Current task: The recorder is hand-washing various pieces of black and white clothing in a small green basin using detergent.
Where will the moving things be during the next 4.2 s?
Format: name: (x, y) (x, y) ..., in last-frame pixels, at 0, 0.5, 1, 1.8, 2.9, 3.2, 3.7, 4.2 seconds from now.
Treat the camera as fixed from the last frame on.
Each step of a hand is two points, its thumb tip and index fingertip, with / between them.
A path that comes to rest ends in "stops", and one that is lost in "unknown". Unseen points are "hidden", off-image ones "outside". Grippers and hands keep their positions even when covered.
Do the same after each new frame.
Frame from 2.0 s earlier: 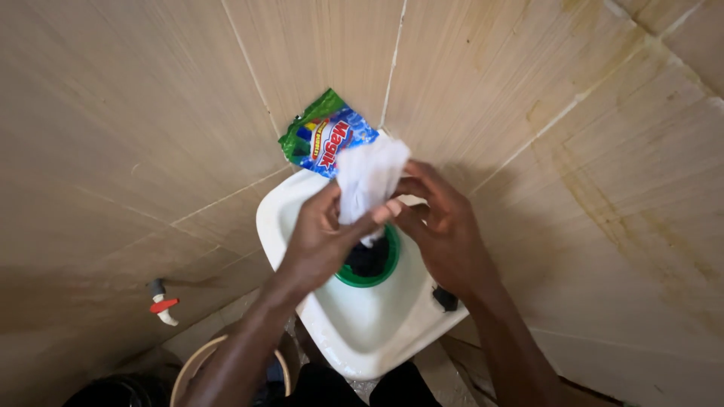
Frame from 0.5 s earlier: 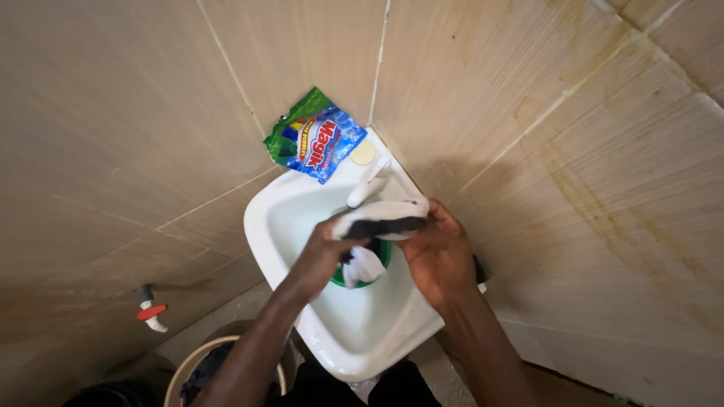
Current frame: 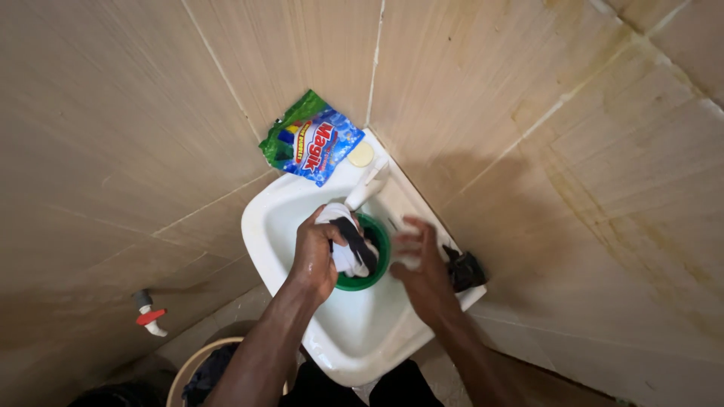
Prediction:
white socks with black patches: (346, 240) (379, 228) (369, 255) (357, 256) (361, 247) (355, 243) (411, 256) (438, 271)
black sock: (371, 241) (371, 241) (371, 241) (371, 241) hidden hidden (367, 256) (364, 238)
left hand: (341, 240)/(348, 208) (379, 260)/(379, 241) (331, 230)/(388, 207) (349, 230)/(346, 240) (354, 261)/(351, 252) (362, 261)/(360, 248) (361, 268)/(369, 242) (361, 246)/(359, 225)
right hand: (390, 268)/(398, 224) (360, 232)/(350, 251) (367, 275)/(360, 282) (350, 269)/(361, 277) (361, 257)/(373, 245) (360, 247)/(369, 232) (398, 281)/(403, 227) (435, 269)/(421, 258)

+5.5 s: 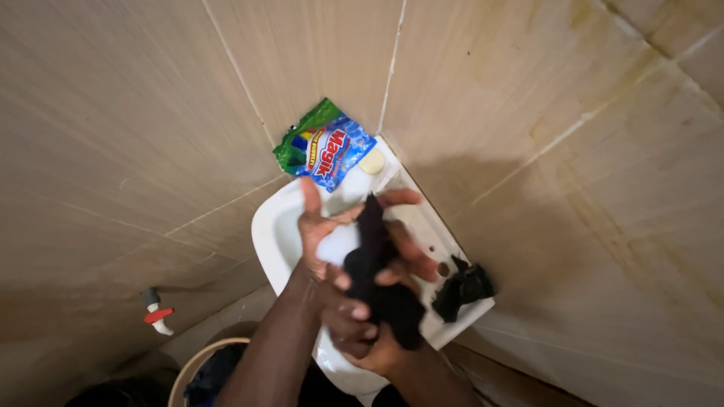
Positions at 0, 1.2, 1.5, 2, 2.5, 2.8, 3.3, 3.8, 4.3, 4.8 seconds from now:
white socks with black patches: (338, 245) (335, 249) (334, 250) (334, 259) (336, 275) (342, 262) (358, 264) (402, 262) (407, 250) (401, 249)
black sock: (382, 277) (321, 206) (356, 286) (382, 323) (371, 340) (389, 311) (411, 279) (426, 256) (429, 254) (424, 251)
small green basin: (368, 256) (368, 256) (368, 256) (368, 256) (368, 256) (368, 256) (368, 256) (365, 263) (363, 261) (352, 269)
left hand: (304, 188)/(418, 205) (337, 198)/(339, 214) (380, 221)/(364, 239) (242, 215)/(331, 245) (365, 233)/(334, 240) (374, 216)/(336, 218) (347, 220)/(347, 227) (337, 238)/(328, 229) (351, 290)/(343, 279) (342, 291)/(330, 287)
right hand: (387, 277)/(343, 282) (332, 257)/(357, 244) (328, 260)/(334, 270) (375, 265)/(327, 289) (323, 318)/(330, 301) (331, 273)/(342, 255) (343, 272)/(361, 271) (403, 284)/(409, 256) (407, 270)/(415, 243) (401, 269)/(412, 240)

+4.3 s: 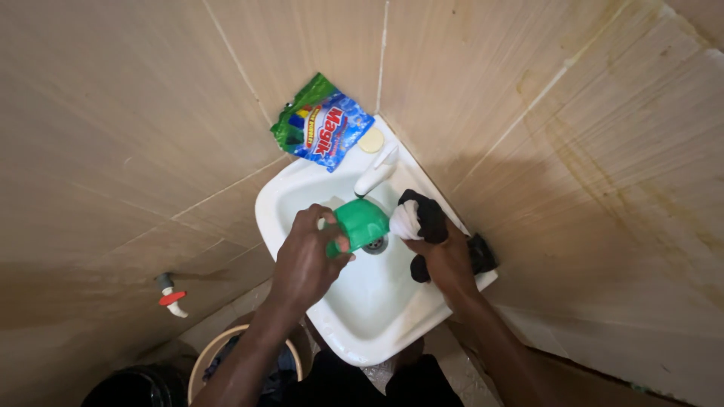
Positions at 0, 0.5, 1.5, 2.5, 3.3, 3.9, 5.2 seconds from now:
white socks with black patches: (405, 220) (399, 219) (354, 233) (355, 225) (361, 237) (356, 218) (354, 237)
black sock: (428, 224) (422, 220) (424, 225) (418, 226) (400, 253) (397, 234) (406, 193)
small green basin: (359, 226) (347, 237) (338, 257) stops
left hand: (350, 259)/(341, 248) (340, 260)/(329, 256) (331, 211)/(363, 234) (361, 244)/(341, 187) (355, 237)/(362, 204) (361, 236)/(349, 200) (389, 260)/(374, 206)
right hand: (405, 240)/(413, 213) (399, 239)/(409, 211) (408, 238)/(414, 199) (422, 217)/(409, 198) (379, 230)/(376, 222) (370, 237)/(369, 218) (433, 173)/(415, 156)

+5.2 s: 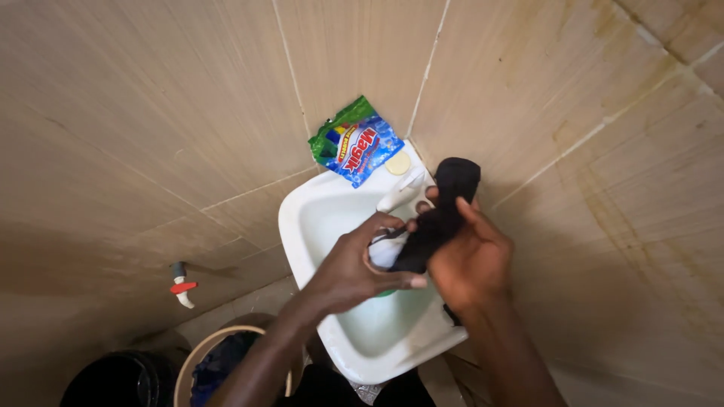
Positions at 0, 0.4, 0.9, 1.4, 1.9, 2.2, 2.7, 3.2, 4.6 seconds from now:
white socks with black patches: (386, 249) (362, 250) (367, 259) (369, 249) (365, 249) (391, 267) (376, 253) (400, 241) (416, 234)
black sock: (439, 215) (448, 203) (420, 276) (420, 264) (426, 253) (435, 239) (405, 227) (423, 232) (414, 213)
black sock: hidden (401, 259) (339, 224) (384, 235) (384, 257) (368, 247) (388, 264) (376, 259) (369, 278)
left hand: (416, 274)/(408, 223) (389, 245)/(387, 254) (331, 201)/(350, 206) (401, 240)/(397, 235) (399, 267)/(401, 253) (381, 235)/(383, 242) (391, 233)/(398, 235) (387, 233)/(371, 209) (385, 226)/(390, 230)
right hand: (466, 201)/(450, 182) (454, 204)/(457, 187) (415, 268)/(422, 235) (416, 225)/(410, 247) (431, 239)/(419, 218) (454, 238)/(440, 209) (385, 280)/(386, 197) (403, 244)/(397, 221) (423, 250)/(424, 240)

